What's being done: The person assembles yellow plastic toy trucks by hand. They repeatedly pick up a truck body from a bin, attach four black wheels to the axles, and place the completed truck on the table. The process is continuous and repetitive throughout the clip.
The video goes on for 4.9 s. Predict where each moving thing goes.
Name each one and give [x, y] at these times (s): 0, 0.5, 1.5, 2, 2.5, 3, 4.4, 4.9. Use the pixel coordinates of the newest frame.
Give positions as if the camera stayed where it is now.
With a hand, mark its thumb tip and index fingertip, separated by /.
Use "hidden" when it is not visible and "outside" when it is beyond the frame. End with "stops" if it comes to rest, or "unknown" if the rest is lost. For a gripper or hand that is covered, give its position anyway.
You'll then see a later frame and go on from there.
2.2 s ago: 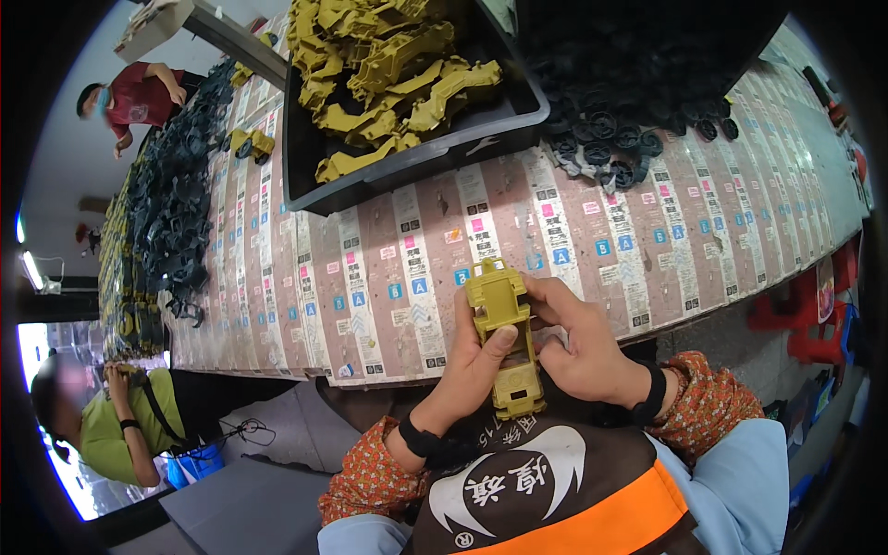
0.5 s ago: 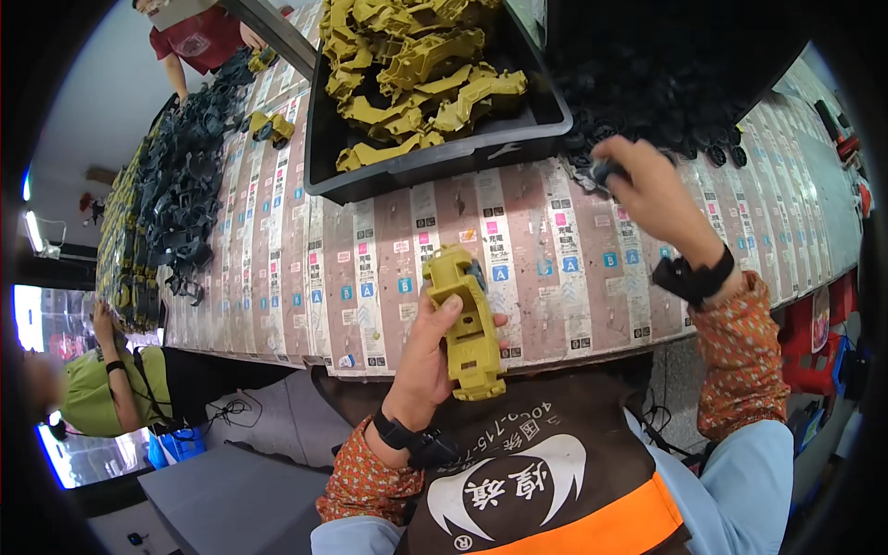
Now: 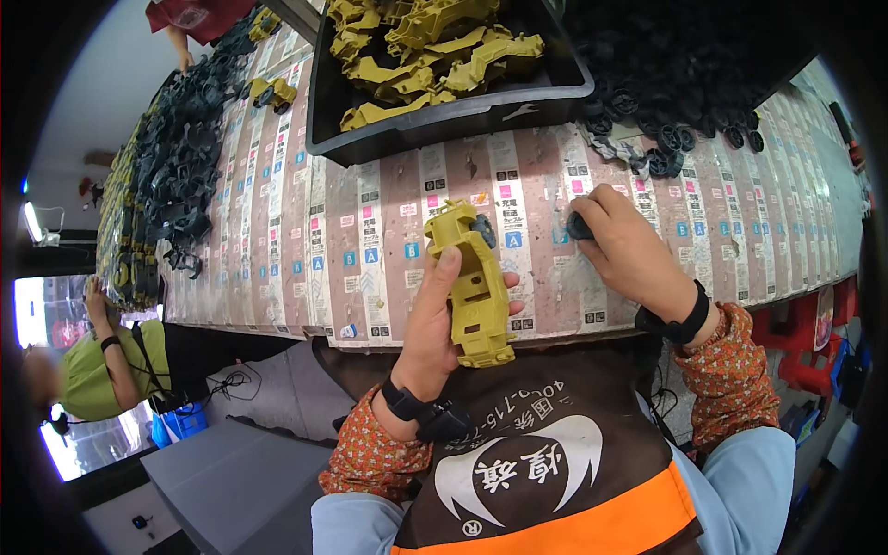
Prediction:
yellow toy truck body: [470, 284] [448, 275] [463, 261] [530, 232] [481, 253] [482, 275] [487, 304] [500, 310]
black toy wheel: [483, 229] [447, 216] [480, 211] [567, 282] [516, 311] [473, 334] hidden hidden
black toy wheel: [579, 225] [513, 309] [477, 265] [457, 242] [427, 202] [436, 227] [455, 250] [470, 265]
black toy wheel: hidden hidden hidden hidden hidden [605, 117] [521, 242] [521, 257]
left hand: [450, 253]/[475, 247] [424, 245]/[450, 237] [484, 251]/[442, 203] [436, 256]/[476, 209] [470, 234]/[475, 202] [477, 258]/[483, 233] [457, 272]/[479, 243] [488, 289]/[469, 231]
right hand: [586, 242]/[576, 202] [529, 330]/[505, 282] [557, 305]/[521, 265] [595, 250]/[584, 233] [599, 100]/[593, 83] [617, 122]/[609, 107] [530, 266]/[518, 217] [542, 290]/[526, 240]

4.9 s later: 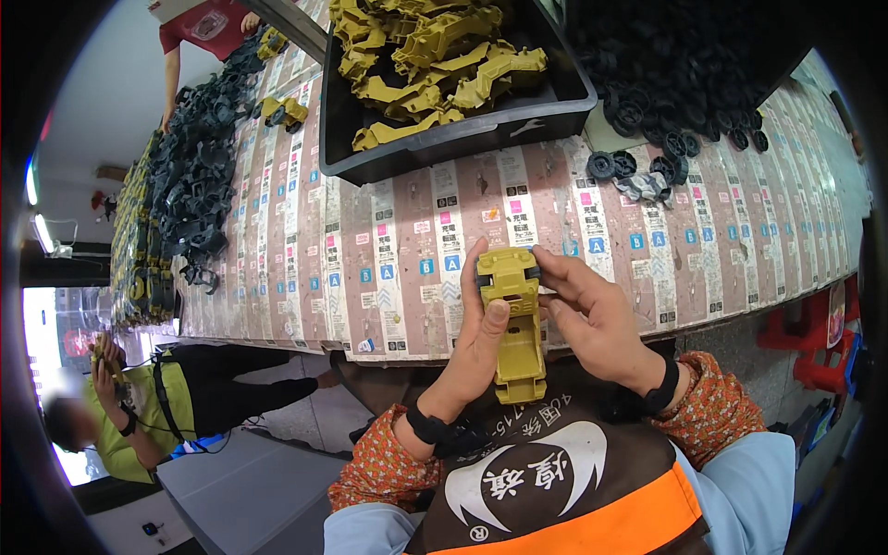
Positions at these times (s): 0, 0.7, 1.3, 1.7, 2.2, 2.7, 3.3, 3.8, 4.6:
yellow toy truck body: [512, 323] [452, 290] [429, 281] [429, 286] [402, 305] [256, 137] stops
yellow toy truck body: hidden hidden hidden hidden hidden hidden [402, 105] [306, 97] [462, 278]
black toy wheel: [483, 280] hidden hidden [389, 253] [373, 255] hidden hidden hidden hidden
black toy wheel: [533, 271] [454, 216] [415, 207] [438, 222] [409, 229] hidden hidden hidden hidden
black toy wheel: [599, 166] [597, 164] [499, 296] hidden hidden hidden hidden hidden hidden
black toy wheel: hidden hidden hidden hidden hidden hidden hidden [676, 149] [686, 218]
left hand: [501, 303]/[481, 247] [434, 259]/[461, 247] [420, 258]/[425, 232] [453, 267]/[411, 231] [417, 274]/[389, 244] [223, 183]/[234, 182] [386, 117]/[398, 85] [315, 83]/[319, 68] [439, 261]/[477, 243]
right hand: [553, 302]/[536, 254] [615, 173]/[598, 147] [516, 322]/[493, 268] [528, 343]/[505, 293] [501, 344]/[465, 302] [603, 291]/[583, 277] [689, 270]/[676, 251] [684, 170]/[688, 156] [687, 235]/[684, 201]

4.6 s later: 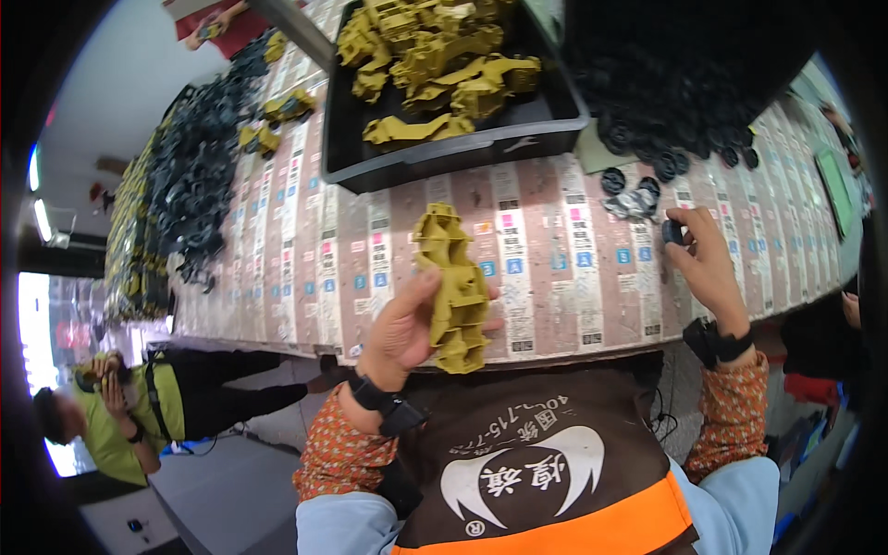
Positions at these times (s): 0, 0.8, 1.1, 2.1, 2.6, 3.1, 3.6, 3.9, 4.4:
yellow toy truck body: [452, 289] [493, 332] [495, 339] [515, 342] [514, 315] [450, 274] stops
black toy wheel: [673, 233] [519, 291] [522, 290] [534, 278] [539, 273] [436, 223] [440, 219] [443, 222] hidden
black toy wheel: [612, 180] [612, 180] [612, 180] [612, 180] [612, 180] [601, 181] [514, 296] [513, 300] [489, 283]
left hand: [430, 271]/[467, 255] [506, 322]/[476, 268] [499, 325]/[485, 280] [526, 337]/[505, 291] [528, 304]/[515, 266] [452, 270]/[456, 246] [461, 275]/[449, 244] [467, 277]/[447, 246] [476, 285]/[439, 254]
right hand: [673, 249]/[671, 216] [530, 315]/[516, 266] [532, 313]/[519, 266] [549, 344]/[534, 290] [603, 213]/[597, 205] [608, 187]/[612, 170] [524, 308]/[516, 281] [523, 315]/[516, 287] [534, 346]/[514, 299]

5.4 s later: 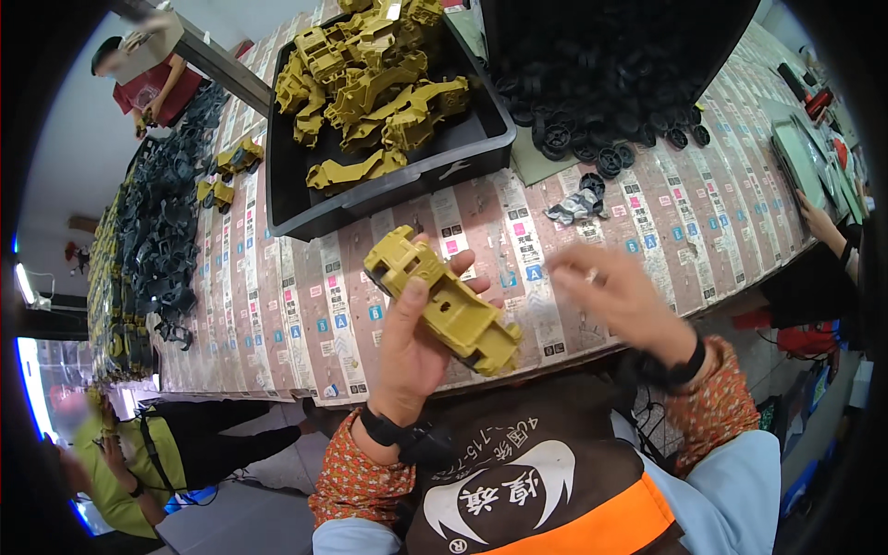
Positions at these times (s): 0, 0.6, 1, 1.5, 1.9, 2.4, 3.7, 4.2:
yellow toy truck body: [444, 301] [450, 324] [463, 340] [473, 344] [483, 354] [489, 353] [410, 305] [402, 307]
black toy wheel: [377, 282] [404, 287] [421, 290] [440, 303] [462, 305] [474, 299] [343, 282] [338, 287]
black toy wheel: [592, 185] [608, 196] [505, 263] [493, 279] [510, 304] [518, 303] [382, 240] [379, 244]
left hand: [414, 282]/[428, 239] [438, 292]/[448, 261] [459, 314]/[460, 286] [487, 326]/[448, 274] [504, 337]/[475, 276] [506, 334]/[488, 286] [395, 281]/[412, 259] [391, 283]/[402, 260]
right hand: [559, 284]/[555, 273] [623, 201]/[621, 186] [516, 273]/[514, 254] [505, 296]/[498, 270] [527, 331]/[518, 303] [552, 275]/[541, 261] [491, 322]/[479, 298] [502, 345]/[477, 312]

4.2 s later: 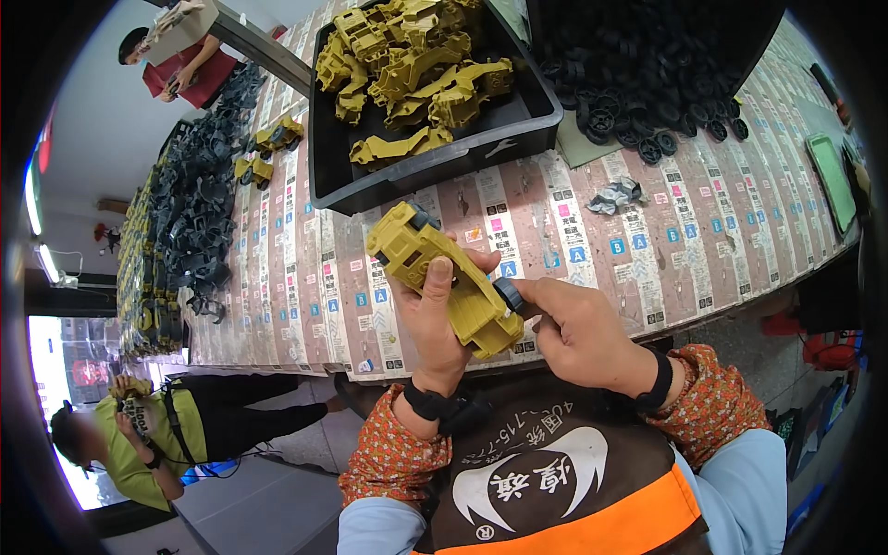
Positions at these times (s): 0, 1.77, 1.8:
yellow toy truck body: [445, 280] [239, 172] [239, 172]
left hand: [435, 255]/[446, 235] [434, 85]/[399, 50] [431, 85]/[393, 53]
right hand: [542, 324]/[519, 290] [626, 298]/[614, 284] [629, 298]/[618, 283]

